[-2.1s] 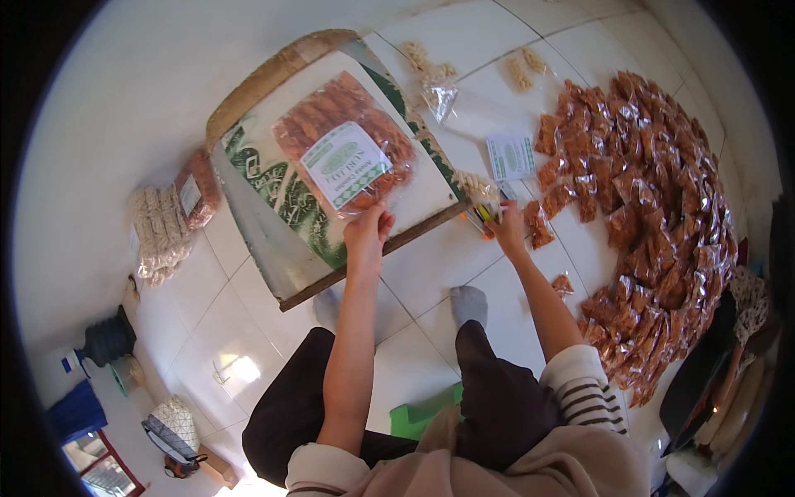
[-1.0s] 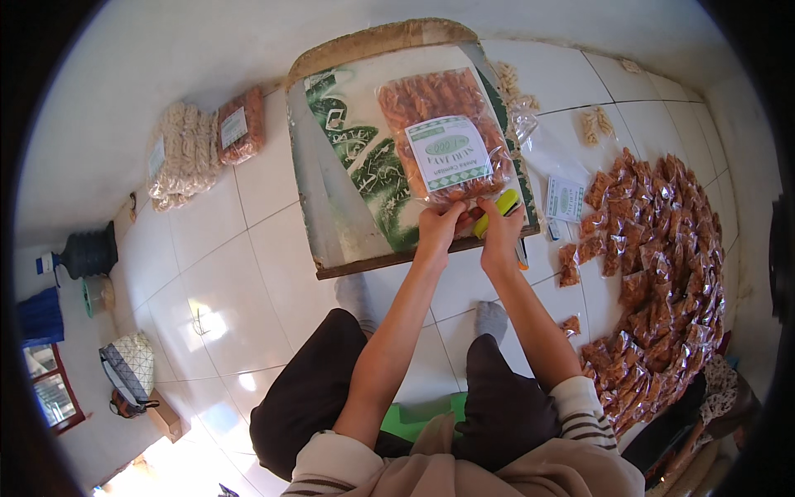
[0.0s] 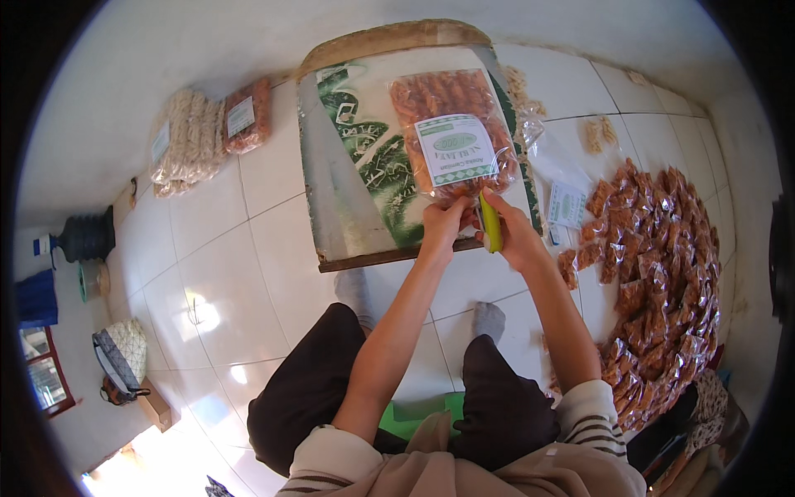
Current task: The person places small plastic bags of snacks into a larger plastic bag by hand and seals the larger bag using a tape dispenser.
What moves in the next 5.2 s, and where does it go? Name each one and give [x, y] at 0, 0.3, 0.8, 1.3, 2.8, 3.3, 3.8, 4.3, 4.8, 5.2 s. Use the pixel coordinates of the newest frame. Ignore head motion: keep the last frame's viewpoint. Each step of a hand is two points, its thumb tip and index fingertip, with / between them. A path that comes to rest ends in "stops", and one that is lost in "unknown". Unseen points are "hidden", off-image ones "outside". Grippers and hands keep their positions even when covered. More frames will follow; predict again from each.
large labeled bag of orange snacks: [453, 134] [452, 133] [450, 129] [446, 119] [430, 139] [168, 190] [239, 142] [259, 118] [240, 111] [233, 110]
lime green stapler: [489, 222] [486, 222] [478, 218] [551, 227] [532, 245] stops
left hand: [467, 197]/[467, 200] [467, 199]/[466, 199] [460, 197]/[464, 202] [458, 188]/[458, 189] [396, 140]/[389, 147] [116, 279]/[119, 233] [209, 170]/[196, 164] [248, 133]/[232, 123] [240, 129]/[221, 116] [231, 128]/[211, 104]
right hand: [488, 191]/[475, 204] [481, 190]/[476, 198] [474, 189]/[469, 192] [551, 206]/[543, 204] [460, 143]/[456, 134] [141, 225]/[168, 184] [236, 138]/[259, 116] [264, 112]/[280, 94] [246, 121]/[245, 101] [230, 125]/[230, 121]

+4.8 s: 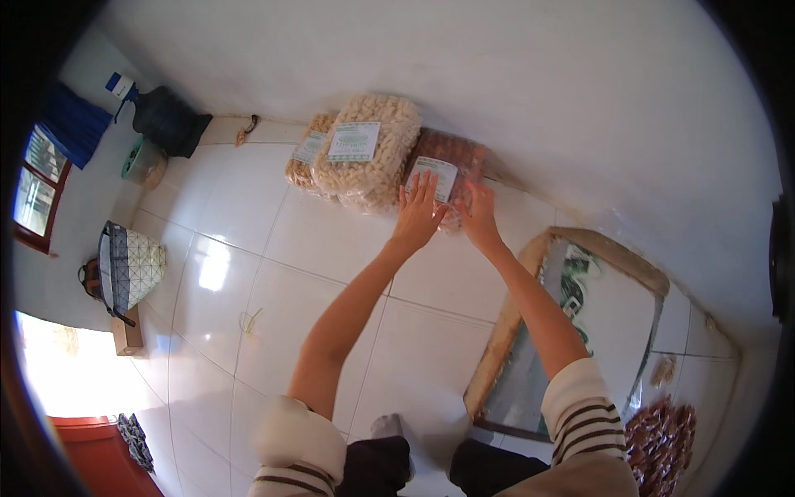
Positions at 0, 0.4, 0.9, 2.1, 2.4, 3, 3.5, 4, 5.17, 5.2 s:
stack of clear plastic bags: [632, 382] [632, 382] [632, 382] [632, 382] [629, 383] [690, 421] outside [651, 487] outside outside
left hand: [446, 207]/[435, 174] [490, 247]/[485, 197] [639, 467]/[647, 445] [617, 399]/[618, 381] [615, 395]/[612, 378] [678, 392]/[673, 369] [675, 468]/[684, 443] [640, 460]/[646, 444] [661, 468]/[665, 463] [662, 468]/[665, 464]
right hand: [455, 202]/[466, 181] [504, 257]/[499, 243] [639, 464]/[637, 454] [628, 393]/[640, 387] [623, 395]/[627, 391] [682, 434]/[681, 431] unknown

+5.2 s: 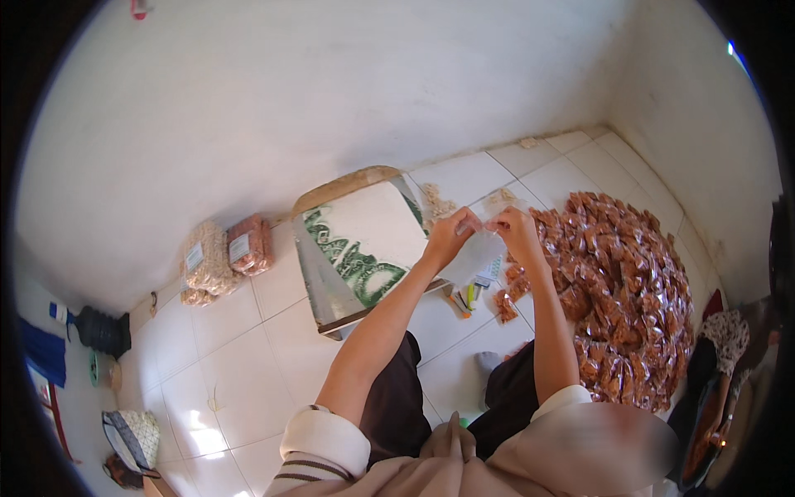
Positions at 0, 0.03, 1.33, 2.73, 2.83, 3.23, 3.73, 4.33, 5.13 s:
stack of clear plastic bags: [473, 255] [476, 255] [513, 225] [502, 276] stops
single large clear plastic bag: hidden hidden [587, 215] [444, 242] [425, 241] [422, 245] [398, 257] [368, 274] [343, 209]
left hand: [477, 229]/[475, 223] [481, 228]/[479, 223] [497, 209]/[496, 208] [374, 180]/[381, 165] [389, 189]/[376, 157] [392, 229]/[390, 221] [395, 240]/[376, 233] [359, 241]/[348, 240] [287, 199]/[291, 176]
right hand: [495, 225]/[493, 223] [502, 224]/[498, 223] [670, 253]/[670, 250] [440, 207]/[437, 219] [435, 210]/[432, 223] [440, 212]/[431, 215] [406, 224]/[405, 218] [378, 238]/[378, 236] [387, 145]/[373, 138]

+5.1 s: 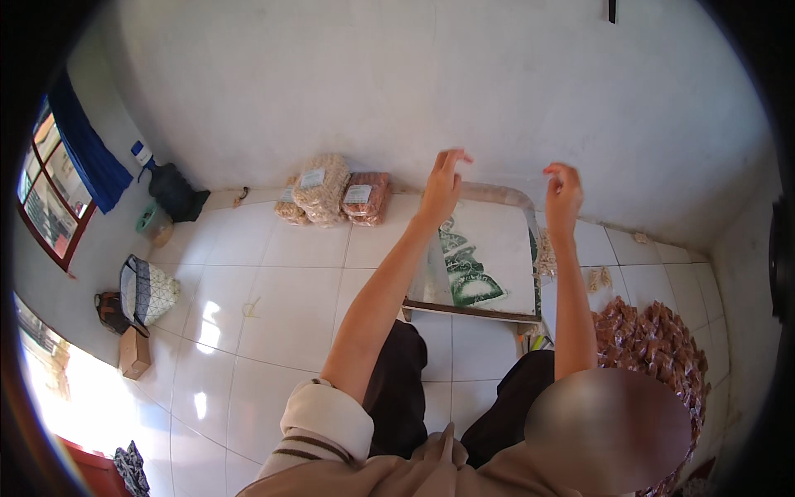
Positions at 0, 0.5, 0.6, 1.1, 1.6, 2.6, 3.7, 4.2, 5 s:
single large clear plastic bag: [497, 211] [484, 246] [478, 255] [480, 267] [484, 260] stops
bunch of small orange snack packets: hidden hidden hidden hidden hidden [622, 373] [626, 283] [578, 268] [502, 265]
left hand: [453, 176]/[469, 160] [446, 262]/[462, 239] [444, 271]/[460, 248] [459, 288]/[460, 264] [581, 310]/[589, 283] [619, 371]/[623, 360] [624, 278]/[633, 265] [570, 241]/[577, 234] [484, 225]/[489, 239]
right hand: [557, 181]/[550, 169] [523, 257]/[513, 245] [513, 268]/[503, 255] [502, 289]/[505, 268] [613, 334]/[613, 325] [620, 382]/[632, 370] [622, 311]/[646, 278] [556, 291]/[590, 260] [496, 282]/[513, 245]

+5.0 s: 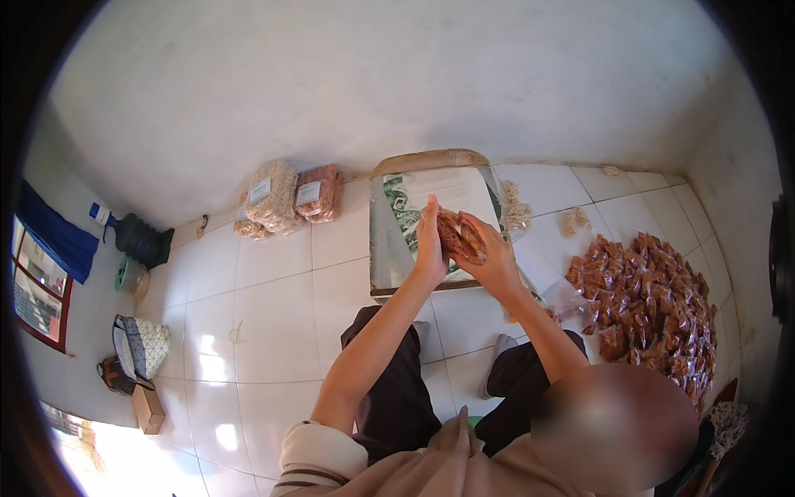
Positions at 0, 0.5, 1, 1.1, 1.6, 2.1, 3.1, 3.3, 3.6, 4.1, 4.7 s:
single large clear plastic bag: [447, 230] [458, 229] [455, 241] [456, 240] [451, 234] [449, 237] [440, 256] [436, 257] [434, 256] [443, 247] [447, 249]
bunch of small orange snack packets: [458, 236] [491, 223] [479, 240] [470, 241] [467, 255] [455, 254] [438, 261] [435, 256] [431, 233] [440, 217] [443, 226]
left hand: [429, 198]/[440, 211] [447, 241]/[441, 235] [445, 252]/[441, 249] [446, 250]/[442, 250] [449, 234]/[446, 233] [448, 243]/[437, 227] [441, 267]/[441, 266] [434, 281]/[432, 273] [430, 293]/[431, 277] [413, 245]/[398, 232] [430, 242]/[429, 228]
right hand: [456, 255]/[465, 213] [486, 231]/[503, 223] [474, 247]/[490, 239] [465, 252]/[480, 240] [465, 261]/[478, 250] [461, 242]/[453, 237] [434, 268]/[439, 246] [430, 264]/[435, 243] [435, 231]/[436, 223] [436, 226]/[450, 207] [444, 243]/[460, 225]

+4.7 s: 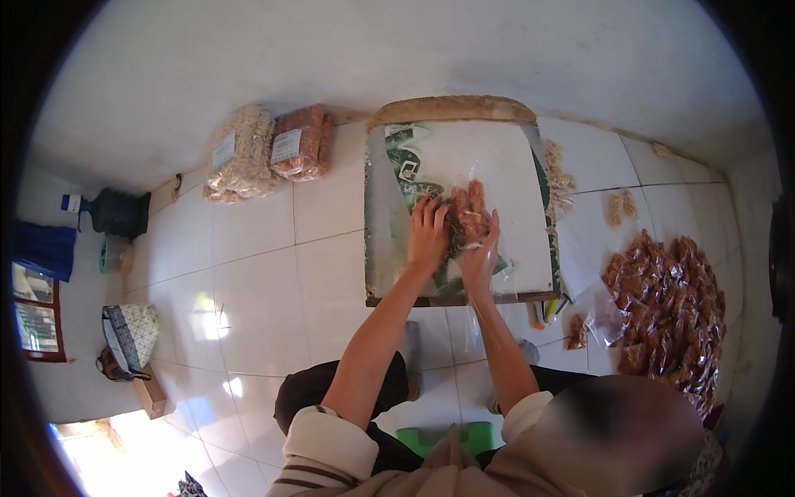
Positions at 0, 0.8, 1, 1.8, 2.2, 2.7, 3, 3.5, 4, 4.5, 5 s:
bunch of small orange snack packets: hidden hidden hidden [635, 336] [633, 323] [652, 323] [685, 308] [616, 352] [576, 303] [587, 329] [545, 300]
left hand: [448, 225]/[447, 206] [453, 215]/[453, 190] [454, 204]/[458, 178] [599, 359]/[616, 346] [615, 326]/[625, 305] [633, 327]/[639, 312] [667, 297]/[664, 280] [633, 320]/[622, 284] [573, 271]/[576, 238] [586, 281]/[560, 213] [532, 229]/[521, 226]
right hand: [467, 231]/[491, 209] [482, 285]/[488, 255] [512, 323]/[512, 302] [600, 372]/[614, 363] [622, 331]/[635, 328] [638, 333]/[644, 332] [672, 324]/[680, 318] [626, 320]/[626, 293] [547, 303]/[595, 251] [552, 316]/[611, 280] [523, 306]/[564, 263]

